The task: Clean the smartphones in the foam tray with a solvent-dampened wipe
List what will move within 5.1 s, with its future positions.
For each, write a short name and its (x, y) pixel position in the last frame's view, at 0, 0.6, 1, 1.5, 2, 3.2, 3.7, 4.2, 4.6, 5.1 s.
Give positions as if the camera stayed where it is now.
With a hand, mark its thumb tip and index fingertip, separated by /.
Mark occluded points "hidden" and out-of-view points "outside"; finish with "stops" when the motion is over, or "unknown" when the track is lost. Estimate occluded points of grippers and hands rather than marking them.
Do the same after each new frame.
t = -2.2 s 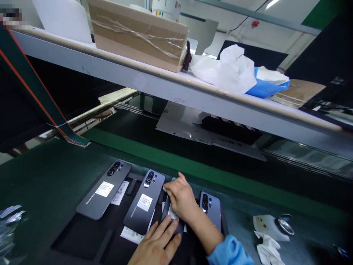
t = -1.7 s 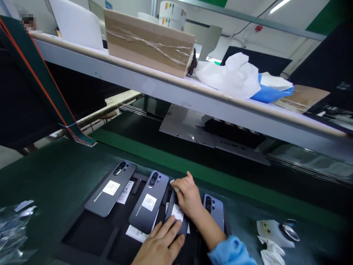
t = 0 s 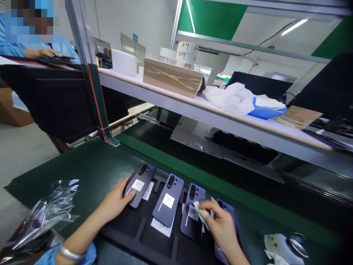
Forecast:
small white wipe: (200, 211) (166, 180) (164, 182) (163, 180) (163, 182) (171, 184) (136, 174) (137, 172) (146, 176) (148, 171)
left hand: (134, 189)/(131, 177) (143, 197)/(143, 179) (165, 238)/(173, 215) (164, 239)/(176, 219) (161, 239)/(174, 220) (163, 239)/(174, 219) (147, 222)/(154, 203) (147, 223)/(155, 203) (153, 220)/(154, 203) (154, 221)/(153, 204)
right hand: (201, 210)/(199, 211) (172, 183)/(167, 184) (170, 185)/(166, 186) (169, 182)/(164, 184) (168, 183)/(163, 184) (178, 185)/(173, 185) (141, 175)/(134, 175) (141, 173)/(134, 172) (149, 175)/(144, 175) (148, 170)/(145, 170)

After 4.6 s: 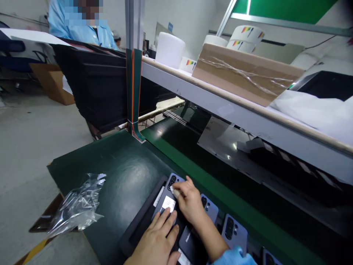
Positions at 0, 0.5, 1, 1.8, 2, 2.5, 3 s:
small white wipe: (174, 190) (177, 184) (175, 190) (175, 179) (174, 190) (233, 231) outside
left hand: (181, 255)/(180, 227) (181, 255)/(179, 228) (181, 257)/(179, 229) (174, 247)/(180, 228) (173, 248)/(180, 230) (177, 251)/(184, 239) outside
right hand: (177, 190)/(173, 189) (178, 183)/(174, 182) (178, 185)/(174, 185) (178, 182)/(174, 181) (177, 185)/(172, 183) (236, 224)/(230, 217) outside

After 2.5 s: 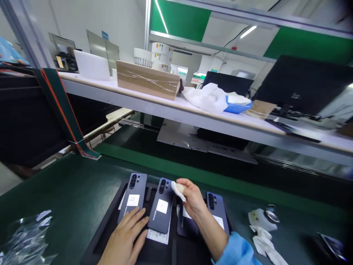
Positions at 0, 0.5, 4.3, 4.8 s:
small white wipe: (178, 191) (187, 244) (216, 205) (218, 204)
left hand: (145, 231)/(151, 219) (187, 234)/(185, 241) (226, 264)/(239, 247) (229, 257)/(234, 251)
right hand: (177, 185)/(176, 183) (190, 241)/(188, 235) (224, 212)/(216, 205) (226, 209)/(219, 202)

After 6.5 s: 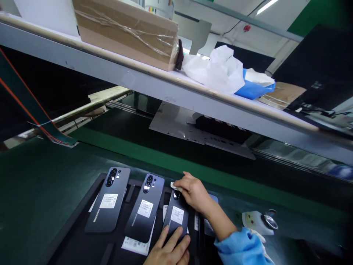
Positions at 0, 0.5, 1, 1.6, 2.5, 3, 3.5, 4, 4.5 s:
small white wipe: (174, 185) (170, 189) (174, 188) (173, 183) (139, 180) (134, 190) (148, 184) (149, 175) (109, 181)
left hand: (187, 253)/(190, 250) (187, 251)/(189, 250) (185, 252)/(188, 251) (184, 262)/(182, 253) outside/(157, 241) outside/(156, 240) (163, 262)/(156, 240) (159, 264)/(156, 245) (122, 251)/(128, 227)
right hand: (182, 188)/(173, 188) (177, 193)/(168, 191) (183, 191)/(174, 188) (178, 182)/(171, 181) (141, 184)/(138, 186) (140, 194)/(134, 194) (154, 185)/(147, 184) (155, 175)/(148, 175) (114, 182)/(108, 184)

